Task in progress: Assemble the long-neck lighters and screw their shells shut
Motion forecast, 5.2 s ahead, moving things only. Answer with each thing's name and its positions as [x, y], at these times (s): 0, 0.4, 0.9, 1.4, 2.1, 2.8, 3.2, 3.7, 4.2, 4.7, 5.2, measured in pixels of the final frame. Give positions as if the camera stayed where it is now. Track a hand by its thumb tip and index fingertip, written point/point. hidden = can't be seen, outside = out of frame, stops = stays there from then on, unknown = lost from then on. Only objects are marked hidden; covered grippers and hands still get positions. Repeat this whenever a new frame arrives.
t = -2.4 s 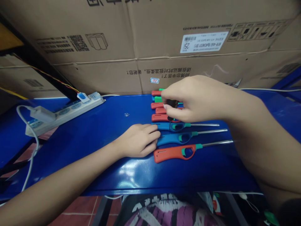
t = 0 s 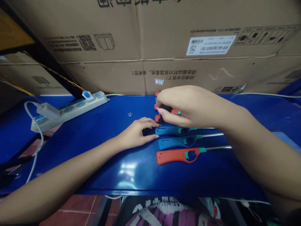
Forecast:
black and yellow screwdriver: [165, 110] [163, 108] [154, 110] [160, 107] [160, 107] [162, 109] [163, 109] [164, 110] [163, 106] stops
right hand: [161, 110]/[162, 112] [152, 105]/[163, 107] [147, 107]/[148, 106] [152, 109]/[154, 106] [154, 109]/[154, 106] [157, 111]/[150, 105] [155, 110]/[154, 107] [155, 112]/[155, 111] [158, 109]/[153, 106] [155, 110]/[153, 108] [156, 110]/[154, 109]

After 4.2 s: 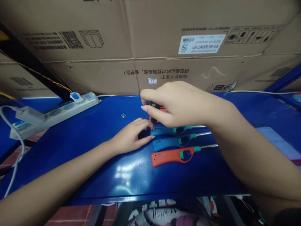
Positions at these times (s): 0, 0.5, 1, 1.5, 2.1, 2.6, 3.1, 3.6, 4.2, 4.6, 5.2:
black and yellow screwdriver: [155, 107] [154, 109] [153, 108] [152, 109] [155, 109] [157, 108] [158, 107] [159, 109] [160, 110] [161, 107] [160, 106]
right hand: [150, 110]/[145, 107] [147, 111]/[145, 109] [148, 111]/[147, 110] [151, 113]/[145, 108] [148, 112]/[147, 107] [148, 112]/[147, 107] [149, 109]/[145, 103] [152, 115]/[143, 102] [154, 117]/[140, 98] [149, 115]/[144, 97] [155, 109]/[138, 99]

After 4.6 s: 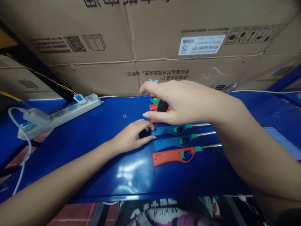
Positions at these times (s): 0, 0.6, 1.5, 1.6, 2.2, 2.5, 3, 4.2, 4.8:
black and yellow screwdriver: [162, 108] [161, 107] [164, 105] [164, 104] [162, 104] [164, 105] [168, 104] [156, 100] [155, 105]
left hand: [155, 137]/[155, 132] [155, 138]/[154, 132] [155, 130]/[152, 131] [156, 130]/[152, 131] [123, 108]/[120, 115] [124, 110]/[120, 117] [151, 125]/[156, 117] [153, 128]/[156, 122] [156, 128]/[157, 122]
right hand: [150, 115]/[145, 98] [156, 109]/[139, 100] [159, 107]/[158, 108] [159, 106]/[157, 108] [159, 106]/[156, 107] [159, 106]/[158, 107] [160, 108]/[155, 98] [146, 102]/[152, 102] [145, 107]/[153, 107]

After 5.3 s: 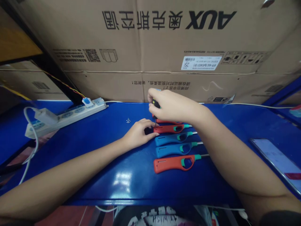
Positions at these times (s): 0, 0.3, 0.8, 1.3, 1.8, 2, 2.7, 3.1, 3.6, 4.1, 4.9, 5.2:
black and yellow screwdriver: [156, 106] [156, 106] [157, 107] [159, 108] [160, 108] [161, 109] [162, 109] [163, 109] [164, 110] [162, 109] [163, 108] [157, 109]
right hand: [153, 105]/[151, 106] [153, 105]/[149, 103] [156, 107]/[152, 104] [158, 107]/[151, 101] [158, 108]/[145, 99] [158, 107]/[144, 101] [159, 112]/[153, 103] [158, 108]/[151, 101] [159, 111]/[153, 104] [155, 109]/[151, 105] [156, 109]/[154, 107] [157, 113]/[152, 106]

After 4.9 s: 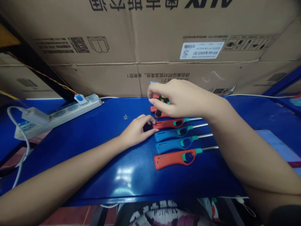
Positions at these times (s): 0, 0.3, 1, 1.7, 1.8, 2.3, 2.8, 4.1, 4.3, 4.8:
black and yellow screwdriver: [162, 102] [155, 102] [162, 102] [165, 102] [167, 102] [209, 113] [210, 118] [206, 107] [208, 106] [225, 96]
left hand: [158, 130]/[155, 126] [159, 130]/[155, 126] [159, 130]/[155, 126] [158, 130]/[156, 126] [158, 130]/[155, 127] [159, 129]/[155, 125] [157, 125]/[157, 126] [156, 121]/[152, 122] [160, 120]/[152, 121] [124, 107]/[118, 114]
right hand: [154, 102]/[151, 101] [156, 107]/[150, 100] [155, 104]/[151, 99] [157, 109]/[151, 97] [159, 106]/[158, 103] [204, 108]/[206, 110] [199, 115]/[202, 116] [202, 108]/[203, 108] [203, 106]/[205, 108] [217, 99]/[217, 94]

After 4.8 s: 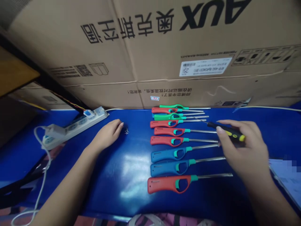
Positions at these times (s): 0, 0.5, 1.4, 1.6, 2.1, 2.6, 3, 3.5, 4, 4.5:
black and yellow screwdriver: [224, 130] [241, 123] [228, 135] stops
red long-neck lighter: [175, 183] [175, 183] [173, 184] [174, 182] [165, 215] [166, 186] [157, 190] stops
blue long-neck lighter: [175, 167] [175, 167] [175, 167] [175, 167] [175, 167] [173, 164] [172, 181] [168, 220] [155, 181] [162, 167]
left hand: [124, 124]/[119, 131] [124, 126]/[121, 132] [159, 185]/[163, 172] [162, 185]/[167, 174] [161, 221]/[155, 218] [167, 188]/[166, 184] [172, 189]/[161, 180] outside/[155, 218] [154, 184]/[145, 181] [167, 165]/[167, 151]
right hand: [217, 129]/[218, 122] [244, 123]/[241, 116] [200, 181]/[198, 176] [193, 179]/[193, 177] [182, 222]/outside [190, 166]/[188, 160] [187, 187]/[189, 189] outside [190, 170]/[198, 182] [189, 160]/[193, 161]

